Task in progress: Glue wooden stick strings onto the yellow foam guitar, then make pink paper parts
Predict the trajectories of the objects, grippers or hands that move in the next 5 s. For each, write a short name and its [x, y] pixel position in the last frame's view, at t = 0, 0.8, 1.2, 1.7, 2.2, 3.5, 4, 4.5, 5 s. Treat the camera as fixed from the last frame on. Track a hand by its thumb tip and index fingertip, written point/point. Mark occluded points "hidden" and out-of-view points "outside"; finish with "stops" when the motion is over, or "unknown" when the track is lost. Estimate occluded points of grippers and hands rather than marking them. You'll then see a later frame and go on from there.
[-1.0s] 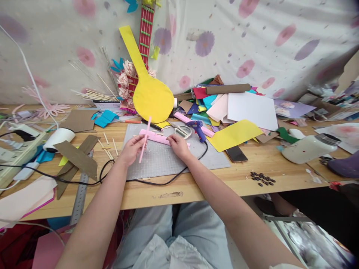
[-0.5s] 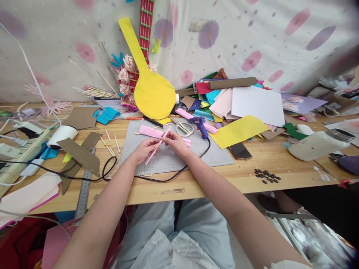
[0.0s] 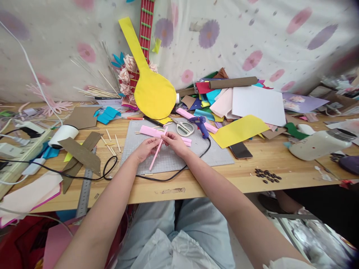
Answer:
thin pink paper-wrapped stick: [158, 149] [153, 151] [149, 147] [110, 140] [160, 151] [116, 148] [121, 126] [122, 129] [122, 129]
folded pink paper strip: [163, 135] [163, 135] [163, 135] [164, 135] [174, 116] [163, 121] [155, 142] [160, 143] [160, 143]
wooden stick: hidden hidden hidden hidden [150, 132] [150, 132] [150, 132] [153, 133] [161, 125]
left hand: [162, 141]/[163, 144] [164, 140]/[163, 143] [156, 135]/[151, 139] [103, 125]/[114, 130] [171, 134]/[171, 143] [123, 134]/[125, 140] [127, 123]/[127, 123] [151, 133]/[153, 133] [160, 126]/[159, 125]
right hand: [162, 136]/[165, 141] [162, 135]/[163, 140] [172, 129]/[170, 132] [180, 132]/[185, 136] [182, 130]/[181, 129] [176, 135]/[175, 131] [171, 140]/[170, 136] [180, 128]/[182, 137] [172, 134]/[173, 129]

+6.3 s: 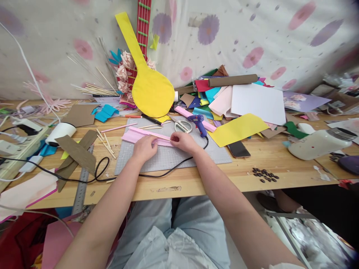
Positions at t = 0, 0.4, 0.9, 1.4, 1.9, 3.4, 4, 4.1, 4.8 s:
wooden stick: [159, 138] [157, 144] [155, 144] [155, 144] [158, 145] [139, 126] [142, 131] [143, 132] [145, 133]
blue hot glue gun: [199, 123] [199, 123] [199, 123] [199, 123] [199, 123] [180, 126] [169, 136] stops
left hand: [155, 143]/[157, 140] [150, 142]/[152, 138] [140, 142]/[146, 136] [142, 141]/[148, 137] [154, 143]/[156, 143] [143, 129]/[142, 128] [144, 131]/[145, 129] [145, 131]/[146, 130] [148, 132]/[149, 132]
right hand: [173, 142]/[172, 142] [170, 147]/[171, 146] [170, 147]/[171, 146] [168, 146]/[171, 146] [171, 147]/[172, 147] [175, 132]/[176, 132] [168, 141]/[171, 143] [167, 142]/[171, 144] [166, 144]/[167, 144]

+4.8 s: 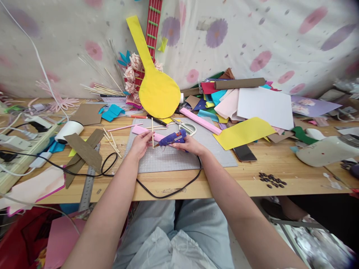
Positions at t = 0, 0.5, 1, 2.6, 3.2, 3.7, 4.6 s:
wooden stick: [153, 133] [155, 135] [156, 136] [158, 140] [158, 138] [157, 139] [149, 128]
blue hot glue gun: [174, 139] [175, 137] [176, 135] hidden [180, 133] [178, 136] hidden
left hand: [154, 133]/[155, 132] [156, 134]/[157, 134] [158, 136]/[159, 135] [160, 140]/[160, 141] [160, 139]/[160, 140] [159, 138]/[160, 138] [152, 131]/[151, 130]

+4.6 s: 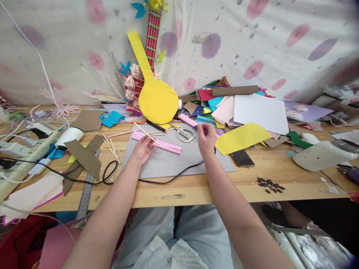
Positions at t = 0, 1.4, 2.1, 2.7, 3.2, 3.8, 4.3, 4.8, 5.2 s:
wooden stick: [148, 134] [167, 136] [160, 148] [160, 151] [162, 152] stops
left hand: [151, 137]/[150, 136] [159, 146]/[158, 147] [145, 150]/[148, 145] [150, 148]/[149, 148] [150, 148]/[149, 148] [151, 148]/[149, 148] [152, 149]/[150, 149] [152, 149]/[150, 149] [156, 151]/[155, 149]
right hand: [197, 126]/[197, 127] [174, 144]/[175, 148] [175, 153]/[176, 155] [174, 154]/[175, 155] [177, 154]/[177, 154] [177, 154]/[178, 155] [177, 155]/[178, 155] [176, 154]/[177, 154] [176, 153]/[176, 153]

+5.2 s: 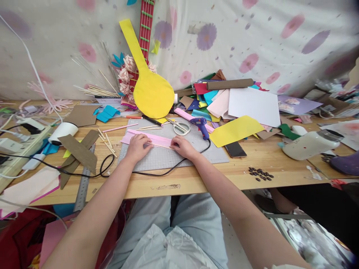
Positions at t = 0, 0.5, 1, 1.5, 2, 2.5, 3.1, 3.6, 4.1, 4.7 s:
left hand: [152, 145]/[151, 143] [155, 145]/[153, 143] [153, 143]/[154, 143] [156, 143]/[158, 140] [159, 145]/[160, 146] stops

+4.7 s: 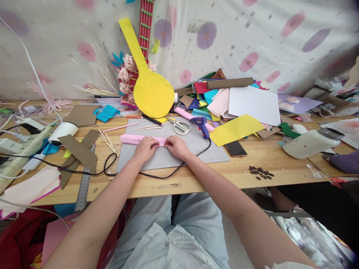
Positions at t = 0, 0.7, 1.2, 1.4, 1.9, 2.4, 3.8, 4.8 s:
left hand: [158, 145]/[160, 146] [158, 144]/[158, 144] [158, 145]/[157, 143] [154, 145]/[156, 143] [150, 146]/[150, 145] [146, 145]/[144, 145] [157, 144]/[159, 146] [158, 144]/[158, 144]

